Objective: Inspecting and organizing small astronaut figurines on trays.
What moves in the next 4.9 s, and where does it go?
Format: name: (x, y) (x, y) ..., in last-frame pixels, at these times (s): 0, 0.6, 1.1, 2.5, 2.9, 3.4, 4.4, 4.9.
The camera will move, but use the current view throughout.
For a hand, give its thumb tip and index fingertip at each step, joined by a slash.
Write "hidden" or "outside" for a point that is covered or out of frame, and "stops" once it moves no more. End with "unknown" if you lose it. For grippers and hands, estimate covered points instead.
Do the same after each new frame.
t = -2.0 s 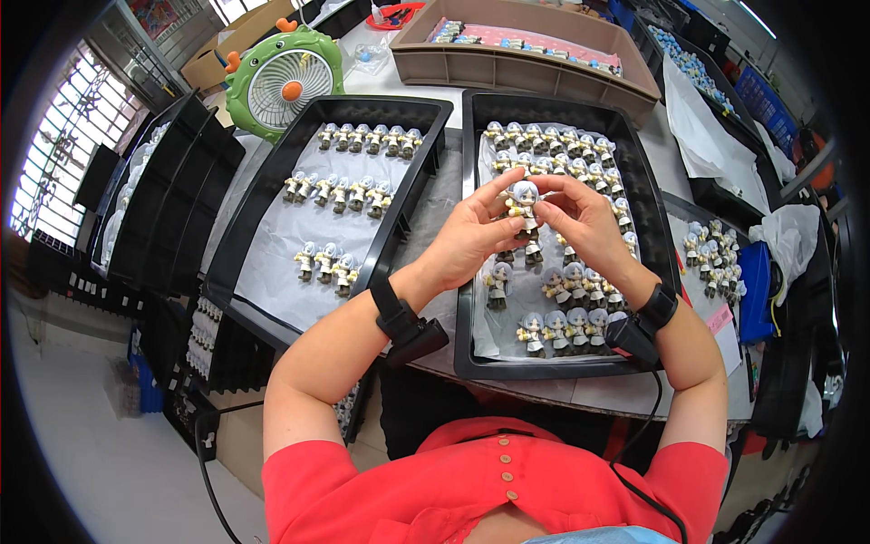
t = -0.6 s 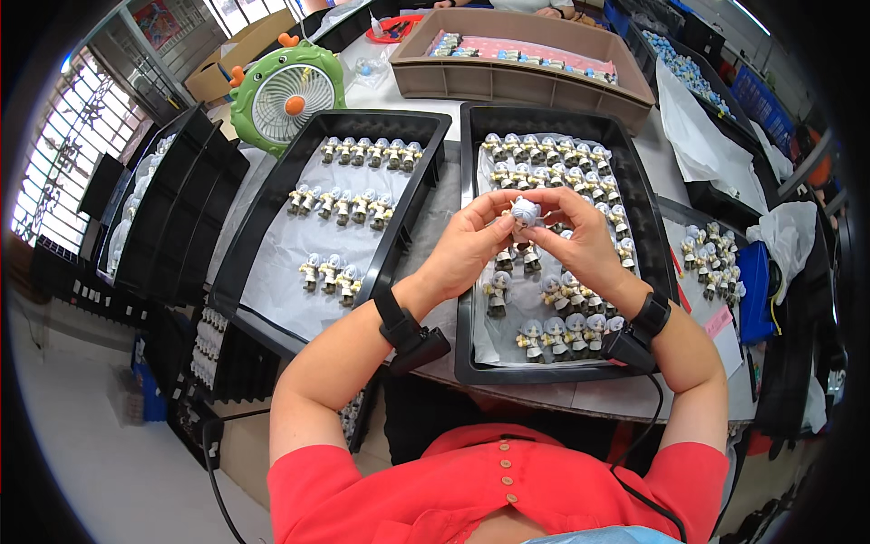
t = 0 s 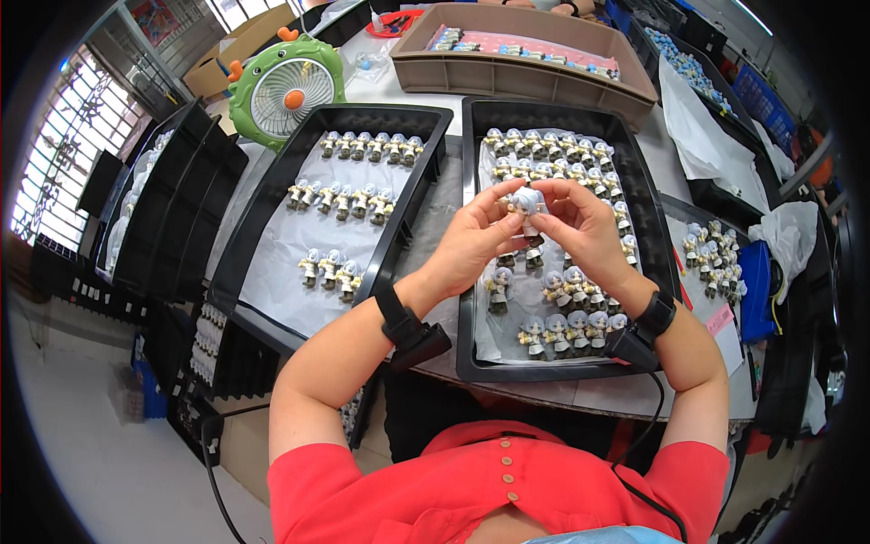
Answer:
white-haired astronaut figurine: (527, 212) (528, 209) (498, 214) (291, 262) stops
white-haired astronaut figurine: (499, 288) (499, 288) (499, 288) (499, 288) (499, 288) (499, 288) (525, 224) (522, 222)
left hand: (521, 212)/(524, 184) (517, 208)/(522, 187) (499, 188)/(522, 185) (310, 253)/(306, 244) (352, 169)/(351, 158) (560, 235)/(564, 224) (530, 235)/(537, 196) (528, 241)/(522, 184)
right hand: (536, 219)/(534, 192) (549, 198)/(537, 185) (532, 241)/(520, 196) (542, 223)/(534, 214) (535, 234)/(528, 223) (535, 289)/(524, 268) (542, 235)/(531, 198) (540, 231)/(530, 199)

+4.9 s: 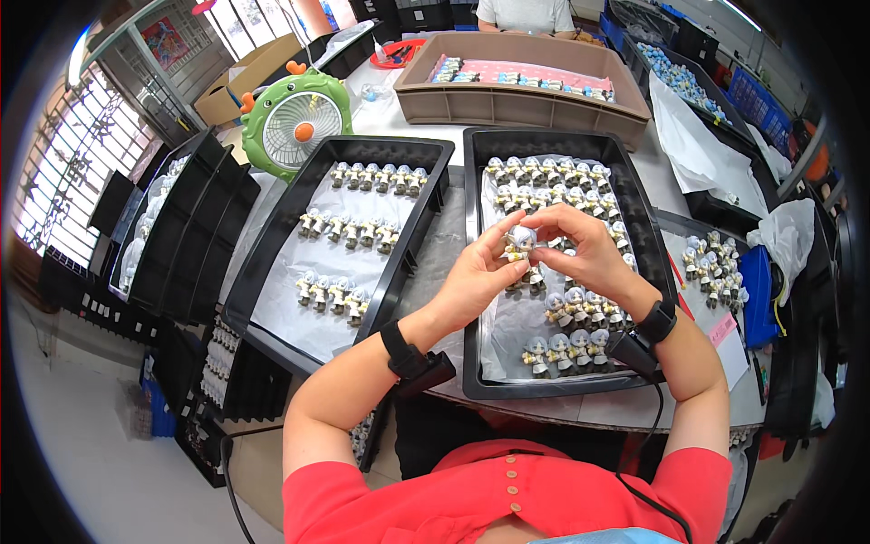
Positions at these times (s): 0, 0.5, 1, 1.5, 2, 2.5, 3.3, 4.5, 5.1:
left hand: (527, 265)/(520, 212) (530, 264)/(518, 214) (528, 257)/(525, 225) (511, 245)/(512, 226) (516, 244)/(529, 230) (541, 276)/(528, 226) (525, 259)/(531, 226) (508, 240)/(517, 215) (510, 241)/(518, 217)
right hand: (538, 255)/(528, 225) (537, 253)/(528, 225) (539, 250)/(527, 226) (532, 259)/(522, 227) (532, 265)/(529, 225) (535, 268)/(537, 251) (536, 253)/(542, 242) (602, 314)/(597, 294) (619, 374)/(640, 406)

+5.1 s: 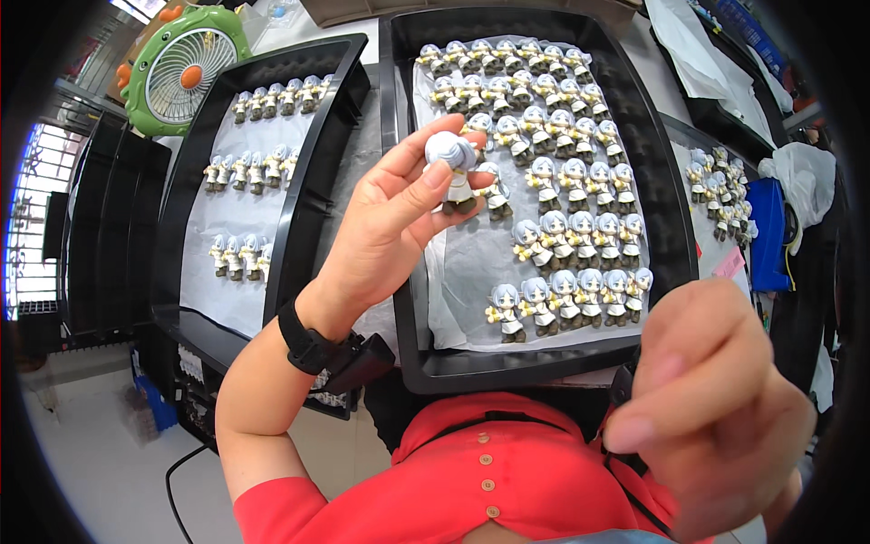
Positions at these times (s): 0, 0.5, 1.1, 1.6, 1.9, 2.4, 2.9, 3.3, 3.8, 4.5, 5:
white-haired astronaut figurine: (453, 170) (451, 169) (450, 169) (448, 170) (447, 167) (456, 161) (458, 155) (458, 154) (464, 154) (448, 148) (446, 150)
left hand: (444, 161)/(459, 118) (439, 158)/(453, 119) (435, 152)/(451, 116) (417, 144)/(456, 120) (421, 146)/(459, 125) (439, 159)/(464, 123) (454, 176)/(469, 133) (456, 176)/(471, 135) (458, 183)/(461, 119) (455, 177)/(449, 120) (456, 179)/(437, 116)
right hand: (637, 457)/(657, 495) (661, 430)/(657, 490) (720, 465)/(685, 524) (541, 147)/(515, 106) (497, 171)/(482, 147) (494, 158)/(484, 138) (496, 153)/(484, 134) (496, 153)/(484, 135) (493, 153)/(487, 134) (485, 190)/(476, 140) (482, 192)/(479, 146)

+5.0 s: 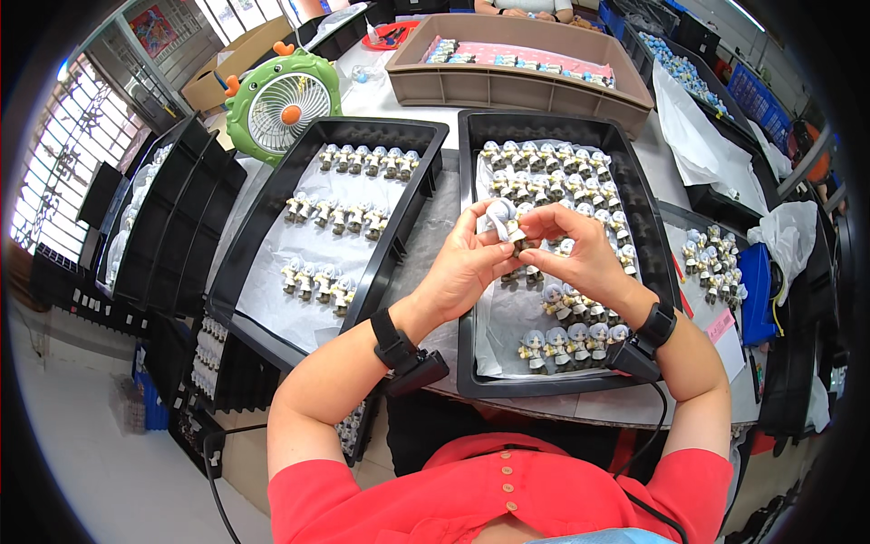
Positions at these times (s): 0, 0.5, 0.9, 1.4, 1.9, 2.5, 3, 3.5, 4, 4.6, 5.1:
left hand: (512, 244)/(500, 200) (513, 240)/(499, 193) (517, 240)/(502, 195) (521, 244)/(507, 196) (512, 240)/(515, 216) (511, 242)/(515, 225) stops
right hand: (527, 256)/(528, 225) (533, 248)/(527, 204) (533, 244)/(527, 210) (538, 231)/(526, 226) (532, 233)/(521, 233) (531, 237)/(519, 235) (528, 236)/(516, 236) (524, 247)/(514, 245) stops

